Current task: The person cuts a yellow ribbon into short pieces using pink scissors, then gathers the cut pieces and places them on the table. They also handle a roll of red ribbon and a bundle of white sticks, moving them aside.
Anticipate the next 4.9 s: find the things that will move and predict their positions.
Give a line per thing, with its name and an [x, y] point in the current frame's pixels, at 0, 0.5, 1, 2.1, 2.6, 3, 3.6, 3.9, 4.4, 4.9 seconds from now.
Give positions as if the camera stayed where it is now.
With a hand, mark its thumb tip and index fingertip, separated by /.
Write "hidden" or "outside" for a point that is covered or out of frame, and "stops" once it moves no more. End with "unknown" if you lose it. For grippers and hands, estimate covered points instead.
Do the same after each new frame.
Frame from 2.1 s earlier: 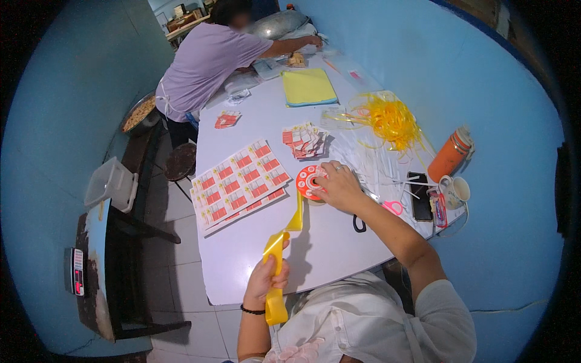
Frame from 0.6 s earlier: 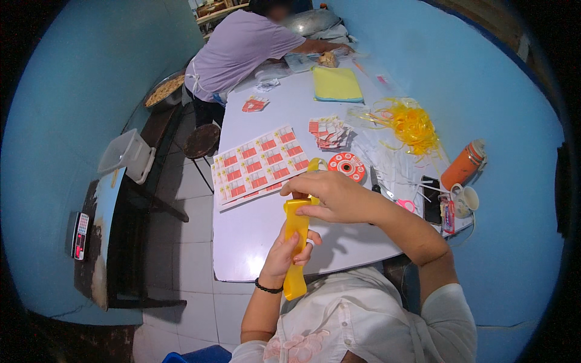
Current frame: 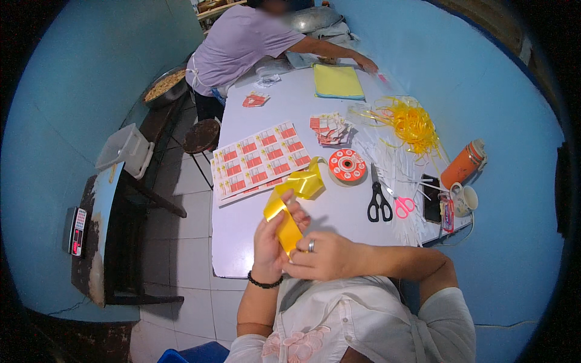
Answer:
wide yellow ribbon: [287, 229] [290, 240] [307, 189] [302, 249] [220, 261] [212, 249] [299, 226] [299, 220] [292, 240] [289, 228]
left hand: [277, 210]/[290, 192] [288, 213]/[298, 206] [292, 224]/[303, 213] [301, 248]/[312, 250] [192, 243]/[196, 219] [188, 239]/[196, 225] [296, 231]/[295, 218] [294, 220]/[311, 208] [286, 209]/[295, 201] [294, 223]/[299, 221]
right hand: [304, 269]/[287, 263] [305, 237]/[294, 226] [317, 230]/[305, 220] [327, 207]/[324, 194] [340, 180]/[342, 171] [334, 175]/[340, 168] [309, 225]/[298, 211] [310, 260]/[298, 251] [315, 271]/[308, 263] [311, 214]/[309, 200]

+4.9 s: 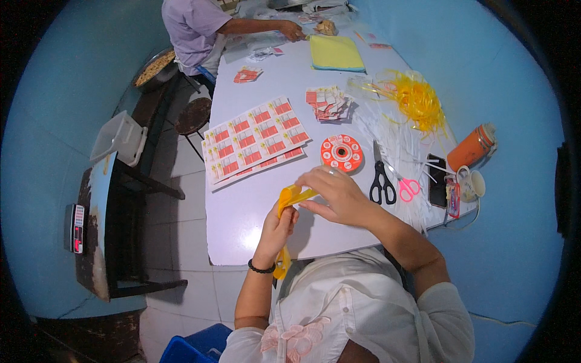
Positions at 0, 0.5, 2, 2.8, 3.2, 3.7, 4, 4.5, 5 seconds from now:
wide yellow ribbon: [285, 213] [277, 208] [254, 231] [287, 182] [277, 208] [295, 204] [282, 226] [305, 216] [330, 203]
pink scissors: [405, 185] [405, 185] [405, 185] [405, 185] [405, 185] [405, 185] [405, 184] [419, 184] [383, 222]
left hand: [290, 207]/[296, 205] [283, 215]/[287, 204] [228, 199]/[241, 196] [286, 202]/[304, 184] [259, 168]/[268, 150] [298, 195]/[310, 184] [283, 206]/[295, 199] [308, 195]/[323, 199] [332, 191]/[342, 209]
right hand: [307, 200]/[305, 184] [315, 190]/[312, 184] [326, 174]/[325, 162] [307, 232]/[292, 226] [314, 266]/[302, 262] [338, 235]/[337, 221] [406, 194]/[410, 188] [422, 196]/[426, 190] [378, 247]/[383, 226]

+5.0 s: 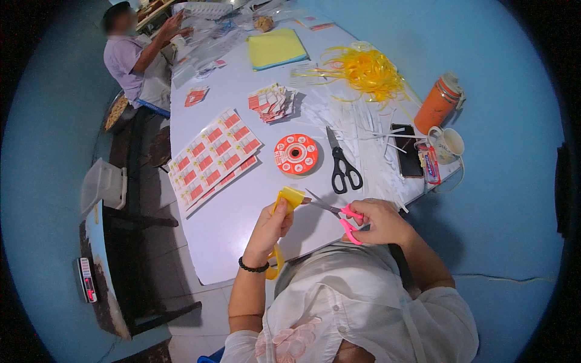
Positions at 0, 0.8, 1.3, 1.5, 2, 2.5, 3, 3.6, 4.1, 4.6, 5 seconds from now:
wide yellow ribbon: [285, 207] [289, 206] [289, 205] [290, 205] [297, 201] [303, 193] [301, 193] [285, 198] [283, 202] [285, 205] [282, 210]
pink scissors: [341, 215] [333, 218] [331, 218] [331, 216] [336, 212] [345, 204] [348, 198] [320, 217] [309, 222] [307, 222] [316, 210]
small yellow ribbon scrap: hidden hidden hidden hidden hidden [328, 180] [342, 166] [348, 177] stops
left hand: [282, 195]/[301, 209] [291, 196]/[299, 218] [291, 198]/[297, 219] [294, 199]/[301, 219] [302, 196]/[315, 206] [311, 189]/[315, 204] [306, 193]/[308, 191] [293, 199]/[273, 178] [296, 205]/[272, 183] [294, 209]/[274, 187] [284, 209]/[268, 183]
right hand: [349, 238]/[351, 214] [340, 235]/[344, 222] [339, 235]/[343, 224] [337, 234]/[341, 222] [340, 227]/[338, 221] [342, 225]/[346, 213] [343, 212]/[343, 204] [327, 221]/[318, 236] [319, 229]/[316, 240] [317, 227]/[313, 238] [322, 223]/[321, 227]

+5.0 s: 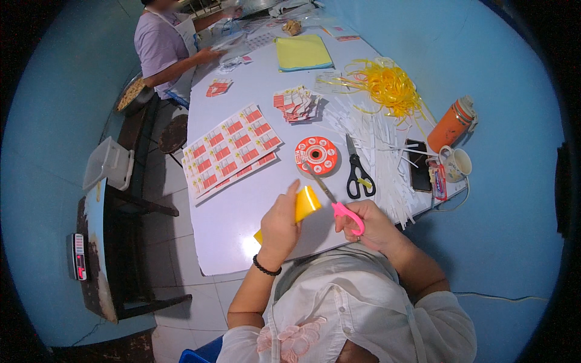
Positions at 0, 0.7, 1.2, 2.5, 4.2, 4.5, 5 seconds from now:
wide yellow ribbon: [300, 207] [269, 215] [314, 230] [285, 194] [300, 211] [276, 199] [271, 226]
pink scissors: [338, 208] [323, 198] [293, 206] [304, 213] [312, 211] [319, 204] [314, 216]
left hand: [300, 206]/[291, 178] [215, 193]/[201, 172] [321, 234]/[312, 191] [288, 203]/[276, 174] [298, 217]/[294, 187] [278, 209]/[266, 183] [263, 191]/[279, 188]
right hand: [339, 222]/[337, 226] [313, 225]/[311, 209] [314, 222]/[302, 204] [316, 214]/[313, 231] [317, 214]/[314, 224] [320, 216]/[317, 213] [330, 222]/[332, 205]

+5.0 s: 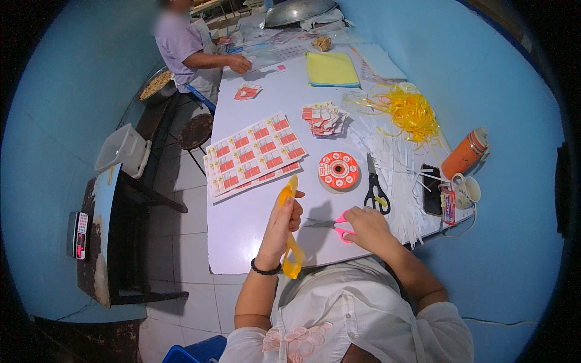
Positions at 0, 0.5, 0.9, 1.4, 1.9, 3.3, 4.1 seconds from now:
wide yellow ribbon: [290, 231] [311, 219] [313, 234] [314, 234] [307, 238] [290, 240] [280, 232]
pink scissors: [336, 225] [347, 234] stops
left hand: [289, 197]/[302, 196] [305, 204]/[310, 198] [265, 187]/[291, 195] [281, 189]/[311, 184] [275, 193]/[320, 201] [280, 214]/[275, 209] [273, 212]/[268, 208]
right hand: [344, 235]/[348, 219] [322, 197]/[324, 194] [354, 182]/[352, 177] [318, 196]/[320, 189] [319, 195]/[320, 188] [288, 215]/[290, 210] [283, 210]/[281, 208]

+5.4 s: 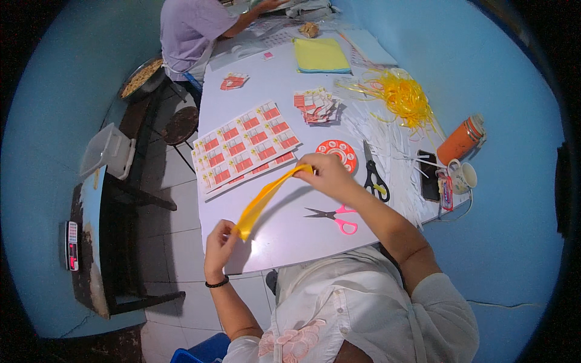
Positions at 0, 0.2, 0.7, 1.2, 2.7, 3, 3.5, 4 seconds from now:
wide yellow ribbon: [263, 198] [286, 207] [295, 228] [296, 227] [297, 242] [300, 236] [294, 241] [288, 241]
left hand: [241, 234]/[238, 230] [271, 235]/[267, 220] [282, 196]/[300, 187] [281, 196]/[295, 190] [281, 207]/[278, 199] [280, 209]/[275, 204] [279, 212]/[273, 207] [276, 214]/[273, 208]
right hand: [299, 177]/[299, 172] [296, 179]/[295, 173] [293, 193]/[285, 173] [294, 192]/[285, 179] [295, 207]/[290, 205] [294, 208]/[290, 205] [291, 213]/[290, 207] [289, 213]/[290, 209]

